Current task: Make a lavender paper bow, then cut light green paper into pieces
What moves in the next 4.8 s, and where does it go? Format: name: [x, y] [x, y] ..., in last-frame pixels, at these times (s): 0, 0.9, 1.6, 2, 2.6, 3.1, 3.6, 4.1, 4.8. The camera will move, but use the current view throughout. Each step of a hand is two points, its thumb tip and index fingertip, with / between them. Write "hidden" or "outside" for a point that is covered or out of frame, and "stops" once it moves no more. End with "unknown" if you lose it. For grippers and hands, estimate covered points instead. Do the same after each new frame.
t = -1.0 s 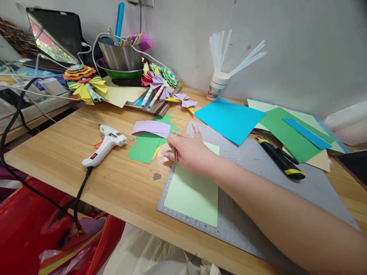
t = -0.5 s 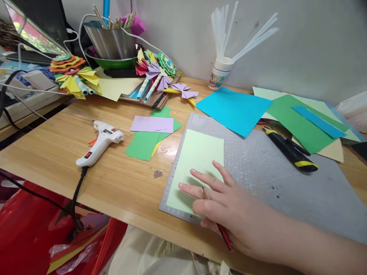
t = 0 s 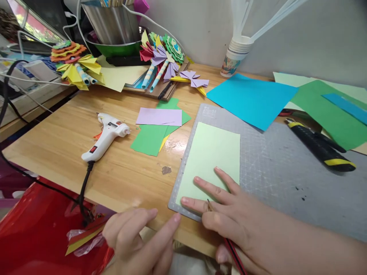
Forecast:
red and black pencil: [229, 244] [251, 182] [234, 130] [248, 131] [249, 139] [251, 139] stops
light green paper rectangle: [212, 167] [212, 171] [218, 183] [214, 170] stops
left hand: [160, 222]/[172, 219] [167, 219]/[179, 208] [167, 218]/[178, 204] [165, 217]/[179, 204] [167, 219]/[172, 211] [171, 225]/[182, 207] [173, 228]/[182, 205] [179, 235]/[188, 209] [178, 235]/[189, 208]
right hand: [215, 245]/[199, 229] [227, 183]/[226, 175] [221, 137]/[231, 131] [229, 137]/[245, 132] [233, 144]/[243, 139] stops

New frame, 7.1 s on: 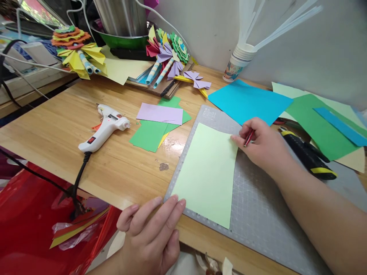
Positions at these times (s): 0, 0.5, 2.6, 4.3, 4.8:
red and black pencil: [249, 137] [222, 173] hidden hidden [273, 258]
left hand: [173, 225]/[183, 204] [172, 226]/[184, 204] [198, 242]/[200, 213] [196, 238]/[199, 212] [185, 229]/[196, 210]
right hand: [233, 138]/[244, 137] [203, 177]/[207, 174] unknown

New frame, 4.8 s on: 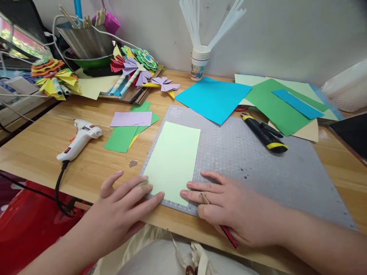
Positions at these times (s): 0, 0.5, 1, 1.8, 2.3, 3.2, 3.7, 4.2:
red and black pencil: [222, 226] [215, 221] [225, 228] [225, 229] [221, 229] [218, 207] [218, 198] [223, 178]
left hand: [152, 215]/[161, 197] [153, 216]/[160, 197] [152, 215]/[162, 198] [152, 216]/[170, 197] [158, 226]/[172, 198] [155, 187]/[170, 182] [153, 185]/[170, 182] [162, 186]/[169, 185]
right hand: [214, 221]/[203, 224] [209, 222]/[210, 225] [213, 223]/[209, 225] [215, 218]/[208, 227] [210, 224]/[203, 229] [197, 207]/[193, 210] [199, 205]/[187, 198] [208, 180]/[191, 182]

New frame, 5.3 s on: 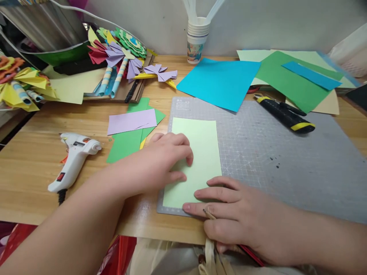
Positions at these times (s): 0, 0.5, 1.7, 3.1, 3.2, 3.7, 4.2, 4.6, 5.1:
red and black pencil: [239, 244] [237, 242] [235, 240] [246, 216] [246, 208] stops
left hand: [185, 173]/[189, 164] [167, 140]/[168, 121] [188, 128]/[181, 115] [181, 127]/[180, 116] stops
right hand: [215, 247]/[207, 237] [213, 246]/[209, 237] [215, 247]/[213, 240] [221, 213]/[213, 219] [223, 204]/[209, 207] [223, 199]/[207, 202] [222, 201]/[204, 201] stops

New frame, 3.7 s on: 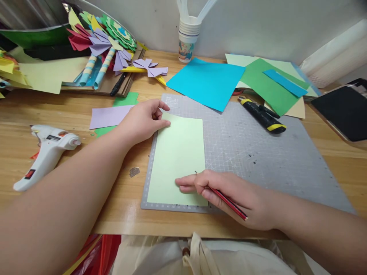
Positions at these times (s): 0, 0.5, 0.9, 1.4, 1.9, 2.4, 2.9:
left hand: [170, 124]/[168, 113] [170, 124]/[169, 114] [169, 124]/[168, 114] [169, 124]/[169, 114] [169, 123]/[167, 109] [179, 160]/[178, 156] [169, 195]/[198, 157]

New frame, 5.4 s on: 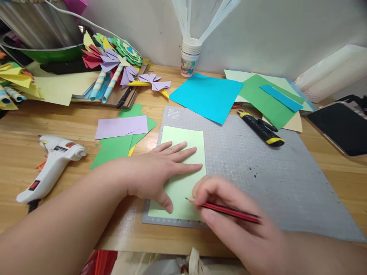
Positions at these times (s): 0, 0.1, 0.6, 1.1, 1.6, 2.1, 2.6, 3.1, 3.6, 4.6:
red and black pencil: hidden [207, 210] [205, 226] [205, 228] [203, 229] [202, 230] [203, 228] [203, 230] [203, 226] [179, 118]

